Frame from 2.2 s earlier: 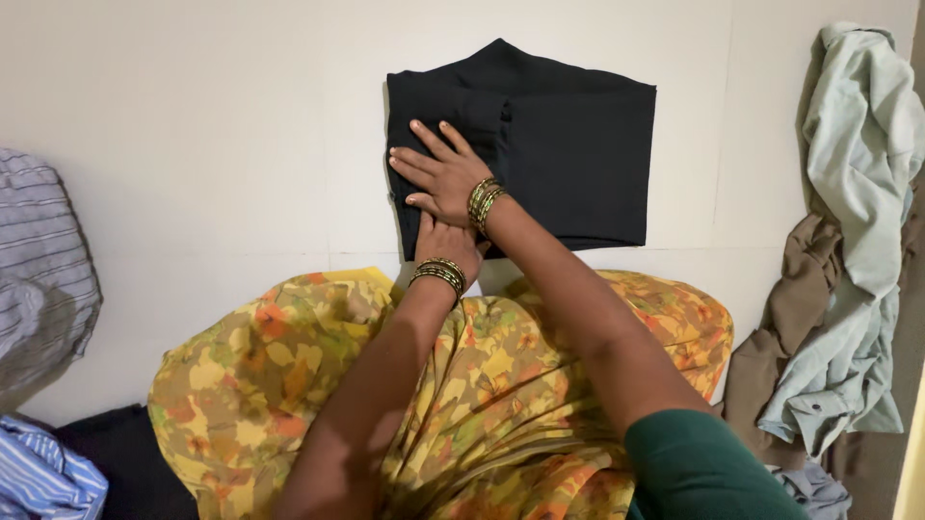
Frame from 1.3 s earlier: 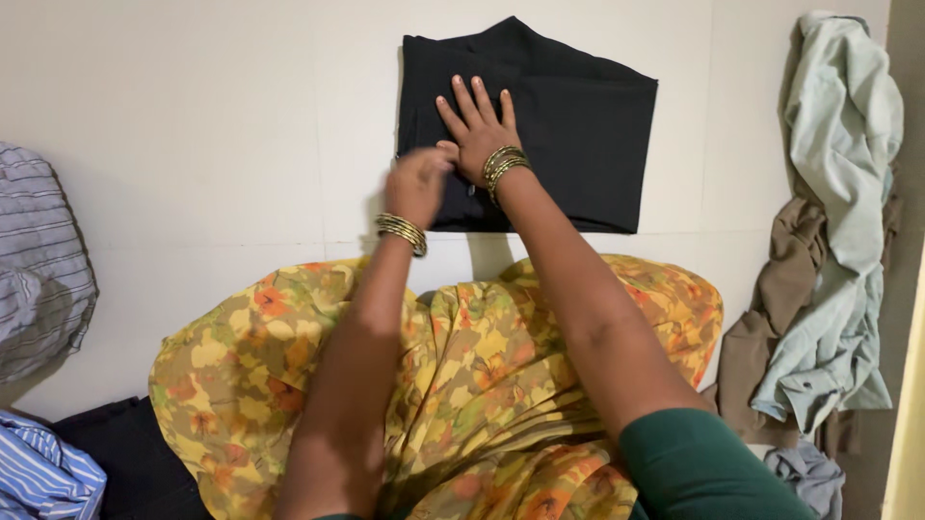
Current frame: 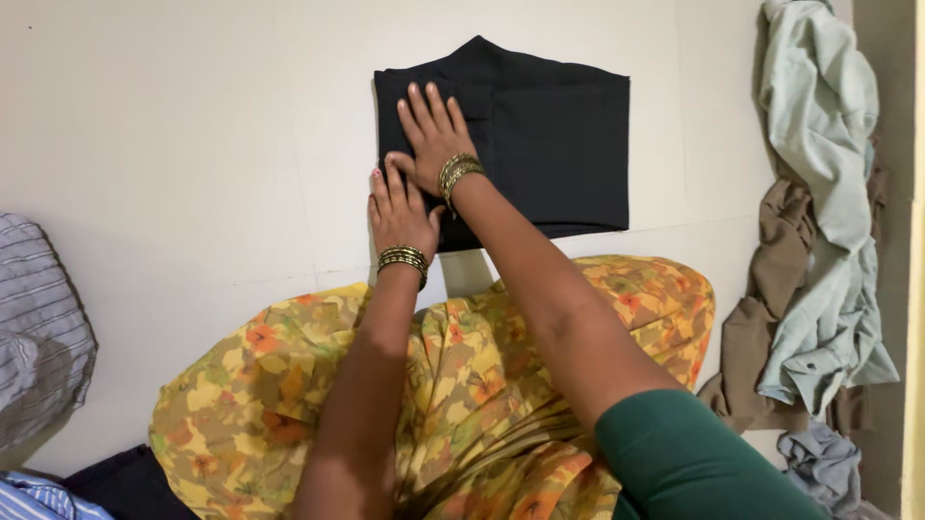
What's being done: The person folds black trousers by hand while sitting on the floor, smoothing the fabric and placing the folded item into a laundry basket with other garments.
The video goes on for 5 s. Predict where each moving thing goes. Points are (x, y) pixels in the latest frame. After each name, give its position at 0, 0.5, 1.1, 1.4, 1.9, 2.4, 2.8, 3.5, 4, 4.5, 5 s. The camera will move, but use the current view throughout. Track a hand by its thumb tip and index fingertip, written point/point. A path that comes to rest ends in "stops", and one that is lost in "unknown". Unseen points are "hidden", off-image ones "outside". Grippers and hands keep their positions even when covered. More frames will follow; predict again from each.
left hand: (440, 210)/(405, 169) (423, 208)/(394, 171) (455, 246)/(443, 212) (442, 242)/(450, 211) (445, 241)/(440, 203) (450, 224)/(439, 211) (419, 216)/(427, 207) (413, 197)/(402, 186) (448, 210)/(445, 188) (475, 230)/(461, 194) (406, 210)/(345, 197)
right hand: (388, 155)/(403, 101) (483, 194)/(478, 169) (484, 185)/(488, 165) (475, 188)/(480, 165) (477, 178)/(483, 162) (474, 186)/(473, 167) (474, 187)/(474, 166) (482, 161)/(484, 143) (457, 165)/(451, 167) (441, 166)/(456, 119) (441, 182)/(447, 130)

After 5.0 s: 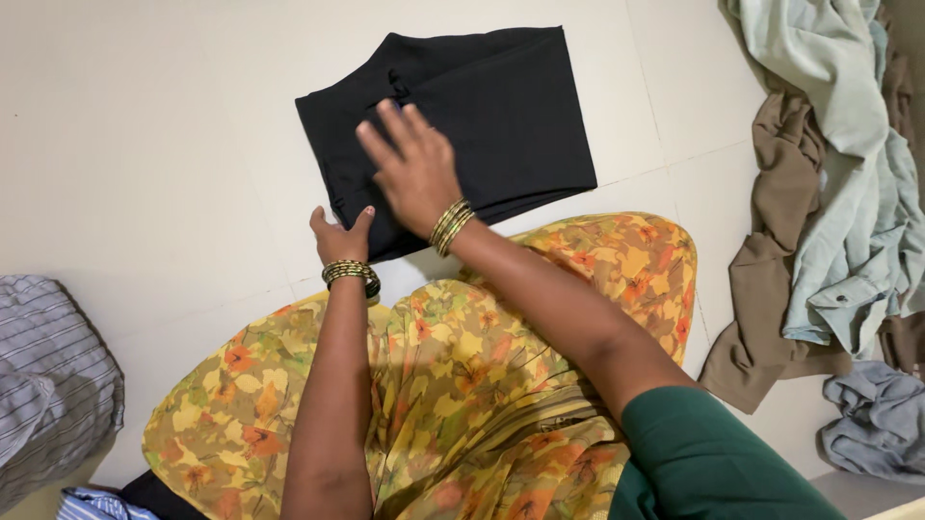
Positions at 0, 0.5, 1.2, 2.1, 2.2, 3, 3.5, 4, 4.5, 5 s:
black trousers: (449, 133) (435, 144) (456, 143) (471, 131) (474, 131) (437, 143) (441, 141) (440, 141) (428, 148) (435, 143)
left hand: (372, 212)/(318, 210) (369, 213)/(351, 196) (538, 200)/(527, 162) (502, 236)/(511, 194) (483, 240)/(509, 199) (467, 195)/(445, 156) (439, 149)/(420, 106) (421, 137)/(380, 111) (389, 127)/(354, 98) (426, 160)/(408, 120)
right hand: (383, 178)/(368, 128) (379, 210)/(375, 171) (505, 141)/(519, 110) (512, 141)/(538, 124) (514, 145)/(543, 118) (446, 142)/(449, 93) (385, 150)/(383, 114) (458, 78)/(486, 51) (419, 183)/(412, 143) (450, 137)/(463, 96)

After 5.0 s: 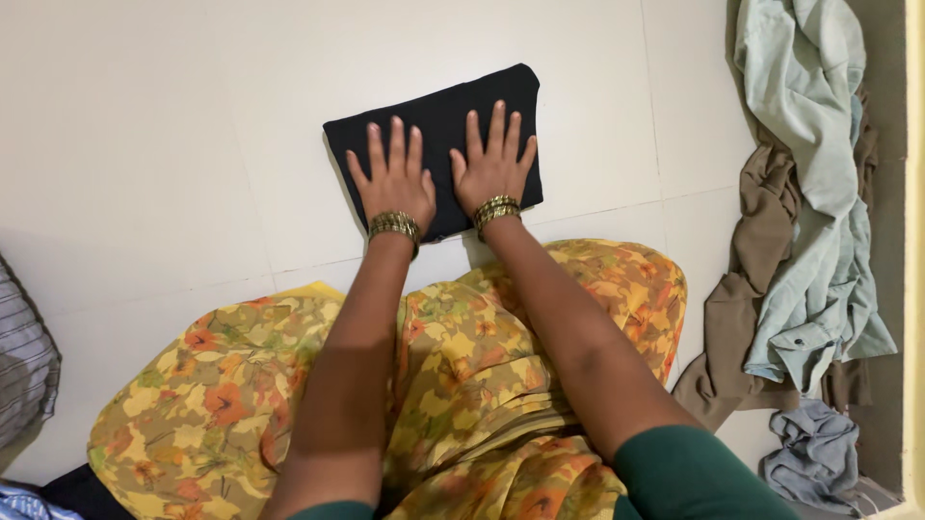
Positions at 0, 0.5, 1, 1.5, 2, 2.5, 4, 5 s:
black trousers: (439, 157) (438, 156) (430, 157) (440, 177) (438, 177) (436, 172) (423, 146) (413, 148)
left hand: (428, 174)/(413, 130) (415, 153)/(405, 113) (411, 143)/(370, 111) (420, 185)/(390, 144) (423, 147)/(400, 108) (399, 153)/(384, 114) (401, 181)/(392, 143) (420, 181)/(412, 135)
right hand: (455, 153)/(474, 113) (426, 158)/(421, 120) (453, 110)/(475, 80) (485, 165)/(514, 131) (466, 196)/(468, 157) (422, 163)/(420, 123) (419, 104)/(436, 68) (428, 148)/(429, 108)

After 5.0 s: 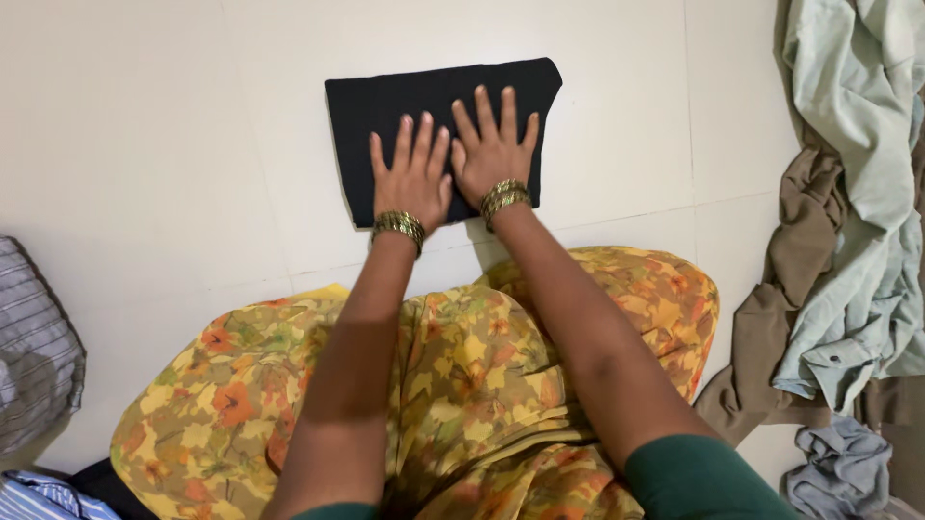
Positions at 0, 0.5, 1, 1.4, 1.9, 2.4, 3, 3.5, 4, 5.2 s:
black trousers: (441, 143) (443, 139) (430, 149) (440, 157) (441, 171) (447, 195) (477, 241) (460, 179) (457, 163) (461, 158)
left hand: (447, 177)/(441, 130) (454, 152)/(449, 108) (389, 93)/(368, 57) (403, 142)/(354, 99) (378, 202)/(332, 200) (382, 218)/(353, 216) (365, 217)/(385, 212) (398, 198)/(384, 170) (457, 216)/(432, 165) (457, 183)/(462, 135)
right hand: (456, 143)/(459, 101) (464, 108)/(473, 71) (419, 195)/(409, 149) (481, 132)/(523, 96) (510, 189)/(534, 189) (527, 212)/(533, 211) (588, 203)/(572, 192) (522, 182)/(538, 146) (490, 209)/(478, 152) (474, 158)/(487, 115)

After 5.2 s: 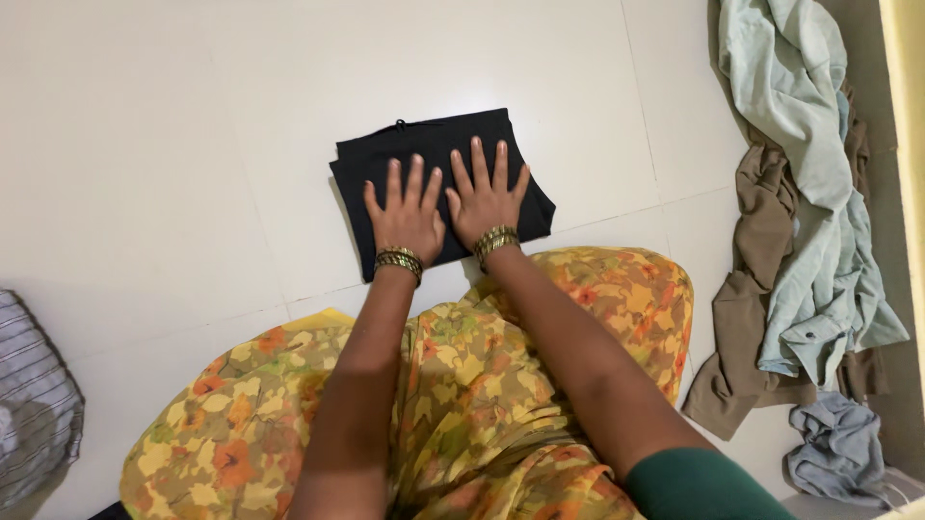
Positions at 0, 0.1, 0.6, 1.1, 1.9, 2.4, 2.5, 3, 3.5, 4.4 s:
left hand: (436, 214)/(435, 170) (437, 197)/(424, 154) (373, 164)/(335, 141) (469, 215)/(451, 164) (468, 207)/(453, 163) (413, 200)/(390, 165) (414, 202)/(391, 167) (419, 206)/(408, 169) (445, 252)/(438, 212) (408, 273)/(381, 260)
right hand: (449, 190)/(456, 150) (456, 199)/(468, 160) (501, 173)/(526, 157) (493, 181)/(519, 159) (489, 177)/(515, 154) (435, 229)/(418, 196) (427, 218)/(416, 182) (422, 150)/(426, 110) (445, 243)/(448, 199) (476, 309)/(485, 270)

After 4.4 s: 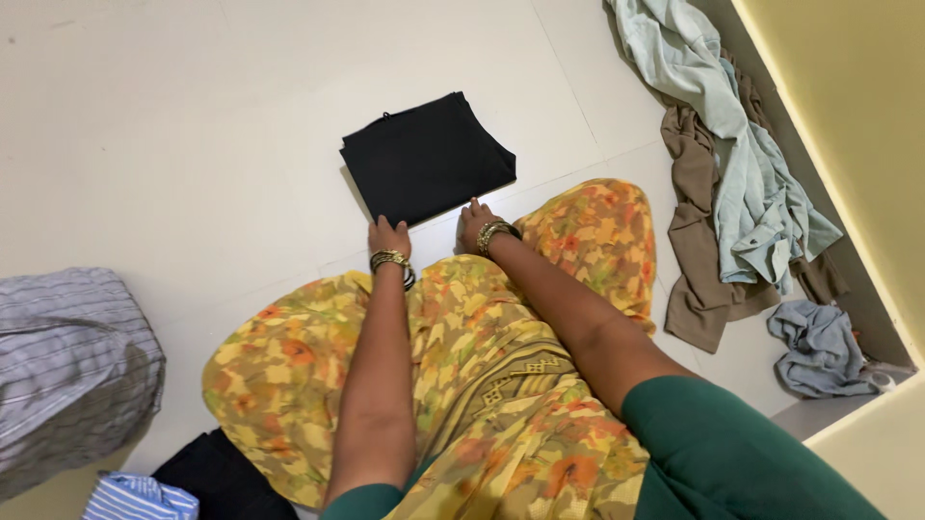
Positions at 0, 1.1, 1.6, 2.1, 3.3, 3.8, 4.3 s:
black trousers: (425, 160) (420, 170) (412, 163) (419, 147) (456, 152) (459, 147) (445, 153)
left hand: (402, 223)/(379, 217) (391, 211)/(357, 179) (369, 178)/(337, 147) (426, 228)/(410, 213) (400, 216)/(368, 211) (401, 213)/(380, 219) (414, 196)/(385, 170)
right hand: (458, 242)/(464, 212) (443, 246)/(433, 216) (451, 212)/(457, 183) (452, 214)/(443, 172) (526, 141)/(528, 120) (444, 224)/(434, 183) (443, 208)/(421, 190)

